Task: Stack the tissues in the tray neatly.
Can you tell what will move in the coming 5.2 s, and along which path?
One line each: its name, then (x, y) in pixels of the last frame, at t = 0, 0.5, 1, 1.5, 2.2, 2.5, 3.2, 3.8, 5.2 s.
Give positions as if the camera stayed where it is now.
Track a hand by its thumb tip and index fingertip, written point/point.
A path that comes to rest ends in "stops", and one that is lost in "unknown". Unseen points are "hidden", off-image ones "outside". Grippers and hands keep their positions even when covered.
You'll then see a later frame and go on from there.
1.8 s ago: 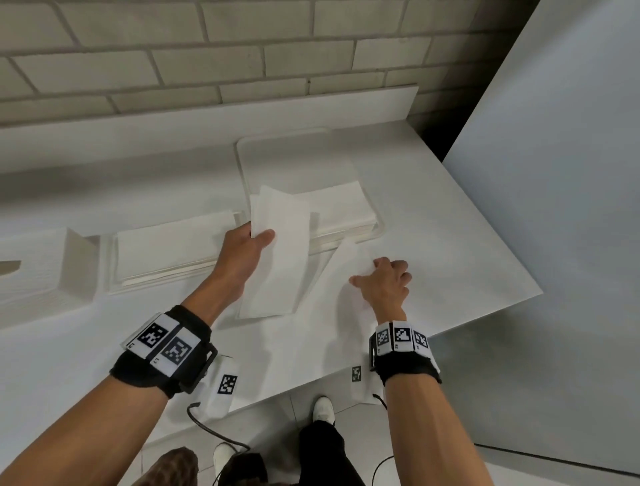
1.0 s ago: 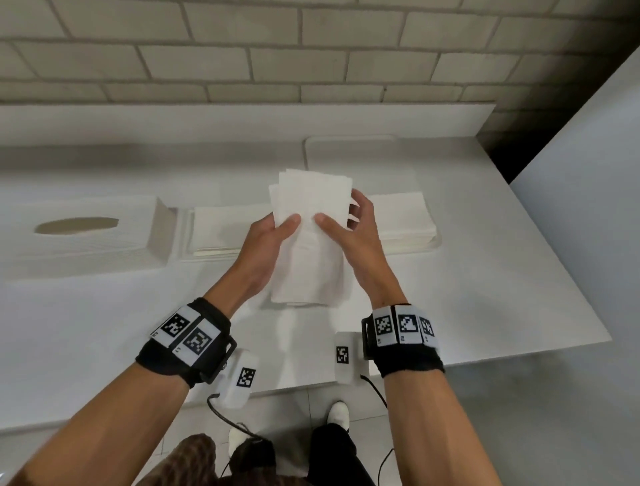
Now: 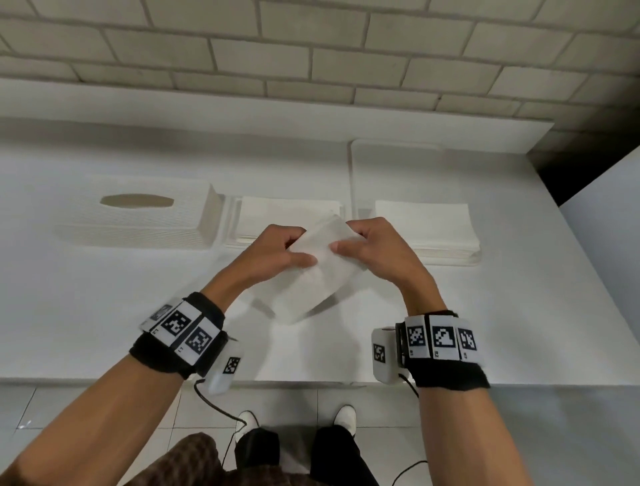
thin bunch of white tissues: (312, 269) (311, 267) (307, 270) (298, 212) (292, 216) (293, 218) (289, 214) stops
left hand: (317, 260)/(315, 255) (284, 261)/(283, 250) (275, 274)/(278, 257) (263, 210)/(256, 196) (260, 213)/(245, 200) (261, 214)/(246, 214) (346, 194)/(344, 186) (384, 220)/(372, 219) (421, 209)/(412, 207)
right hand: (333, 244)/(335, 245) (348, 270)/(346, 262) (346, 280)/(342, 267) (342, 214)/(349, 200) (332, 216)/(340, 206) (330, 222)/(330, 221) (433, 193)/(429, 193) (453, 227)/(469, 221) (453, 228)/(468, 222)

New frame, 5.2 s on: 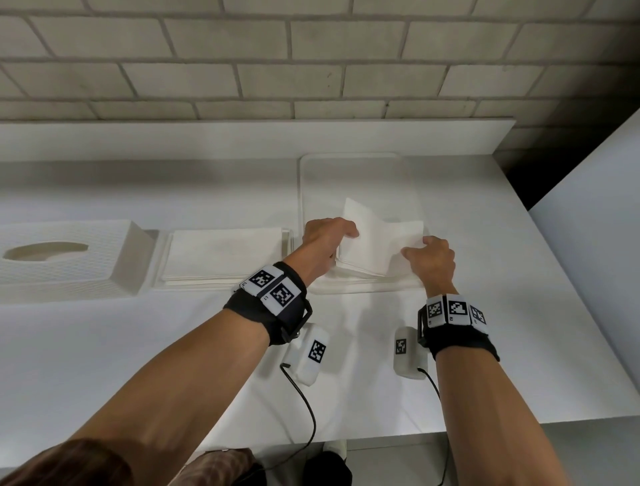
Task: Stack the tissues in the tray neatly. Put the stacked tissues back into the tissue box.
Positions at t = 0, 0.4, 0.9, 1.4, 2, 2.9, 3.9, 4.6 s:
thick stack of white tissues: (378, 243) (379, 243) (394, 174) (269, 241) (216, 321) (223, 321) (221, 246) (216, 247)
left hand: (359, 236)/(351, 234) (359, 233)/(352, 233) (374, 152)/(376, 146) (220, 228)/(234, 213) (175, 331)/(185, 311) (175, 331)/(177, 303) (177, 247)/(170, 248) (308, 244)/(313, 238)
right hand: (405, 249)/(424, 239) (406, 248)/(425, 238) (459, 214)/(428, 227) (381, 211)/(330, 235) (259, 313)/(262, 295) (284, 332)/(266, 305) (277, 250)/(271, 251) (407, 232)/(406, 230)

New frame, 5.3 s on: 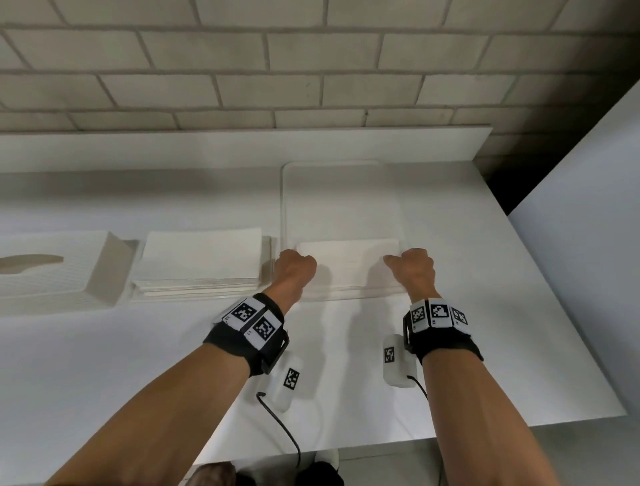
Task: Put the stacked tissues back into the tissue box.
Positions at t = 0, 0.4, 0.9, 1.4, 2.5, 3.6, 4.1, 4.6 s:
thick stack of white tissues: (350, 265) (353, 262) (368, 221) (282, 268) (189, 334) (184, 242) (201, 252) (201, 252)
left hand: (301, 265)/(303, 262) (320, 263)/(309, 261) (361, 209)/(330, 187) (235, 264)/(240, 259) (143, 347)/(144, 314) (127, 250)/(127, 236) (150, 250)/(151, 246) (151, 257)/(152, 259)
right hand: (388, 257)/(394, 269) (381, 264)/(397, 267) (417, 231)/(392, 254) (363, 228)/(317, 247) (240, 346)/(226, 323) (243, 244)/(243, 233) (250, 251)/(245, 253) (254, 248)/(253, 253)

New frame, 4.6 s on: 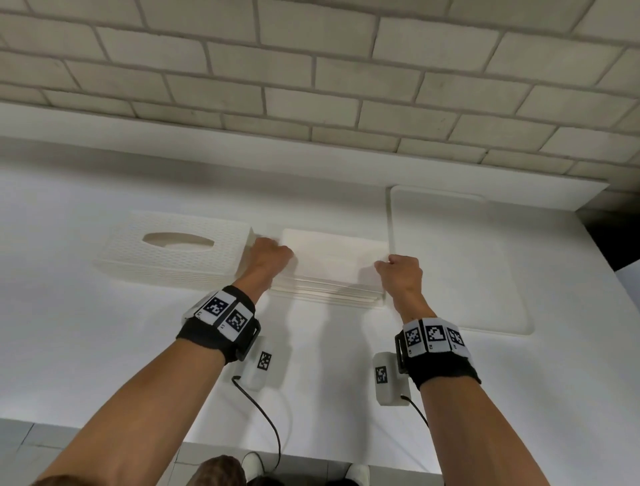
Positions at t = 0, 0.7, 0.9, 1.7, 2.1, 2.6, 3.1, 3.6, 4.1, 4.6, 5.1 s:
white slotted tissue box cover: (177, 250) (182, 250) (180, 249) (350, 239) (329, 260) (330, 264) (331, 286) (329, 291) stops
left hand: (288, 255)/(283, 256) (112, 233)/(107, 242) (118, 236)/(118, 243) (292, 215)/(287, 222) (276, 239)/(269, 249) (274, 246)/(265, 251) (270, 274)/(265, 271) (272, 281)/(275, 273) (272, 245)/(266, 252) (271, 250)/(278, 263) (282, 243)/(275, 233)
right hand: (382, 264)/(391, 269) (230, 245)/(242, 247) (231, 242)/(250, 233) (421, 245)/(414, 241) (386, 266)/(386, 259) (386, 268)/(389, 264) (397, 300)/(391, 283) (395, 302)/(389, 289) (404, 271)/(395, 272) (398, 265)/(392, 283) (351, 267)/(355, 279)

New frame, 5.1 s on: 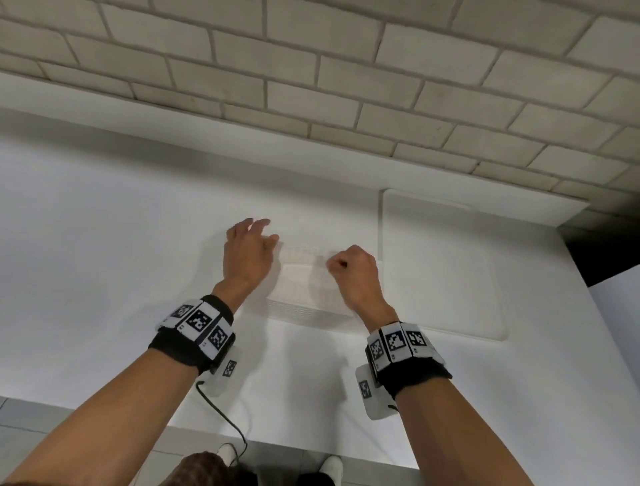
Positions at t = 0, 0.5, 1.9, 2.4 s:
left hand: (272, 235)/(266, 225) (316, 280)/(316, 267) (310, 270)/(312, 267) (265, 227)/(264, 223)
right hand: (339, 264)/(342, 275) (326, 271)/(323, 269) (324, 269)/(322, 269) (394, 256)/(394, 254)

